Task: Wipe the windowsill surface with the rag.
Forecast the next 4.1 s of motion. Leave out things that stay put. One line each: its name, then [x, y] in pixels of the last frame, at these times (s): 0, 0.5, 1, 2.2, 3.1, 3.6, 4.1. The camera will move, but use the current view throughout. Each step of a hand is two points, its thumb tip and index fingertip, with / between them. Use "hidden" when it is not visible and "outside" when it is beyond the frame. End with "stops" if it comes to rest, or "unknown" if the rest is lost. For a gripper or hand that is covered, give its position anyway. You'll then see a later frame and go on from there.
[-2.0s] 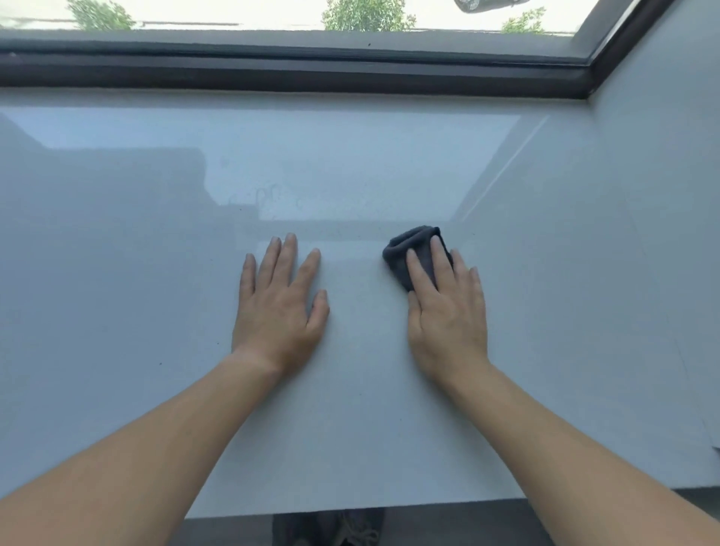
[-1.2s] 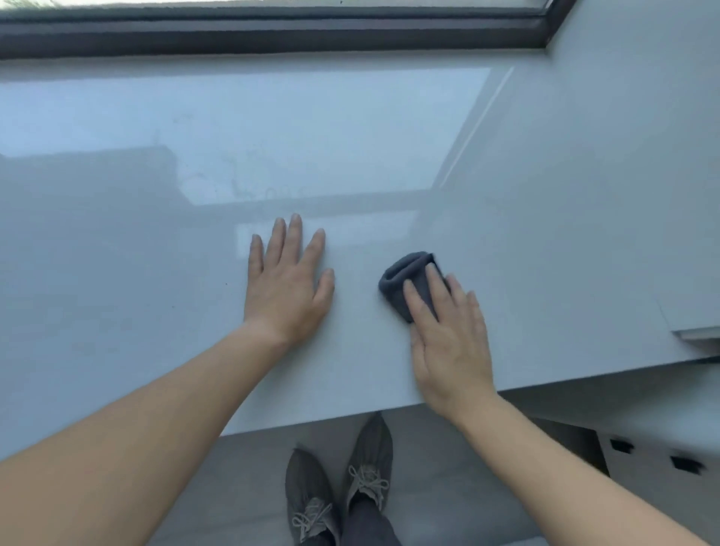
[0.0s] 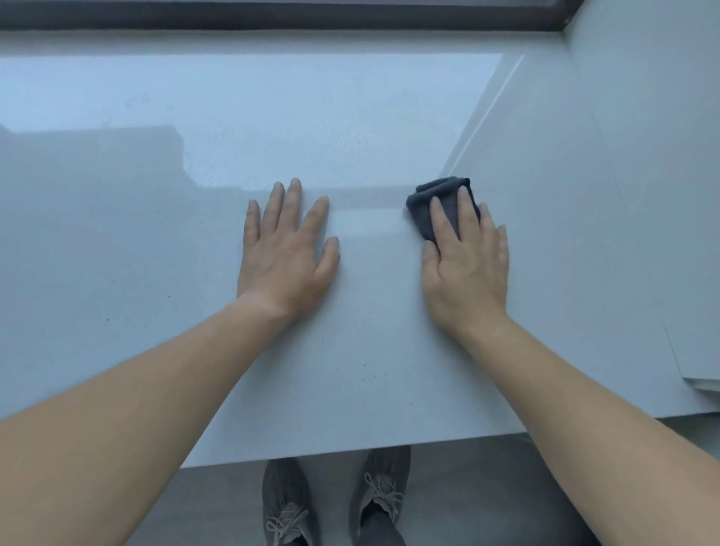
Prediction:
dark gray folded rag: [443, 211] [395, 185] [380, 162] [336, 65] [460, 61] [491, 78] [465, 163]
left hand: [330, 238]/[318, 194] [327, 235]/[318, 194] [328, 238]/[316, 200] [309, 116]/[296, 82] [390, 143]/[378, 110] [390, 142]/[379, 110] [391, 142]/[378, 121]
right hand: [433, 243]/[438, 200] [400, 221]/[388, 178] [391, 196]/[374, 162] [345, 98]/[333, 65] [472, 90]/[463, 58] [486, 102]/[488, 72] [470, 203]/[462, 160]

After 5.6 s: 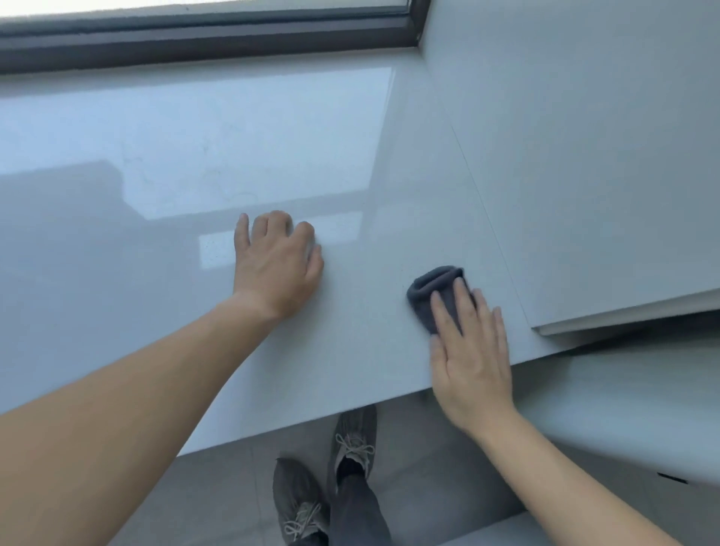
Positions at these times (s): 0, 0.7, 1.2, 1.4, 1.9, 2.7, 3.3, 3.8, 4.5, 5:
dark gray folded rag: [442, 301] [389, 103] [402, 53] [405, 57] [386, 68] [430, 118] [434, 145] [467, 219] [479, 289] [394, 360]
left hand: [312, 245]/[306, 239] [312, 133]/[303, 104] [313, 130]/[303, 100] [313, 129]/[302, 102] [313, 129]/[303, 101] [312, 131]/[302, 105] [330, 191]/[326, 165] [332, 193]/[325, 168] [352, 268]/[350, 234] [270, 333]/[272, 305]
right hand: [440, 337]/[439, 294] [392, 123]/[391, 91] [390, 70]/[407, 43] [388, 69]/[411, 49] [378, 87]/[392, 61] [399, 137]/[434, 114] [403, 164]/[436, 139] [440, 246]/[472, 218] [470, 328]/[481, 287] [389, 408]/[391, 359]

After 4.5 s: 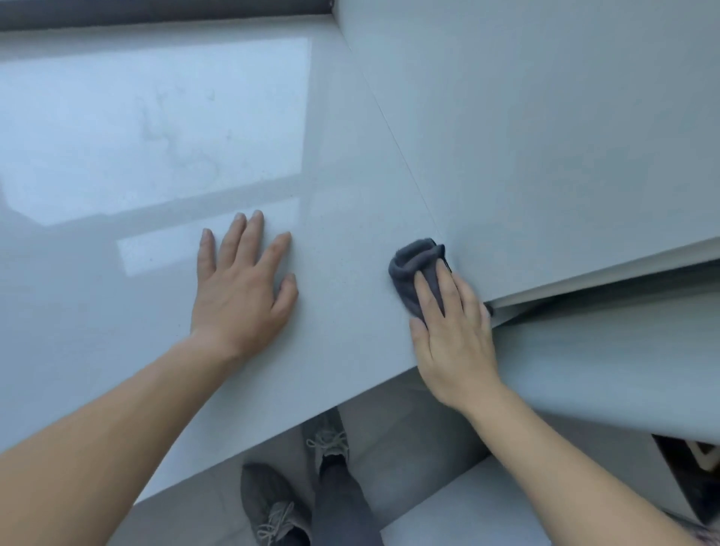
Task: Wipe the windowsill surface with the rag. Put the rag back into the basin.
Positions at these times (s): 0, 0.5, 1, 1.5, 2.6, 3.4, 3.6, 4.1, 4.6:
dark gray folded rag: [423, 279] [345, 367] [199, 435] outside hidden hidden hidden hidden outside
left hand: [287, 275]/[281, 235] [198, 365]/[198, 329] [164, 420]/[164, 413] outside unknown
right hand: [418, 320]/[424, 276] [345, 418]/[342, 366] [223, 465]/[198, 409] outside unknown

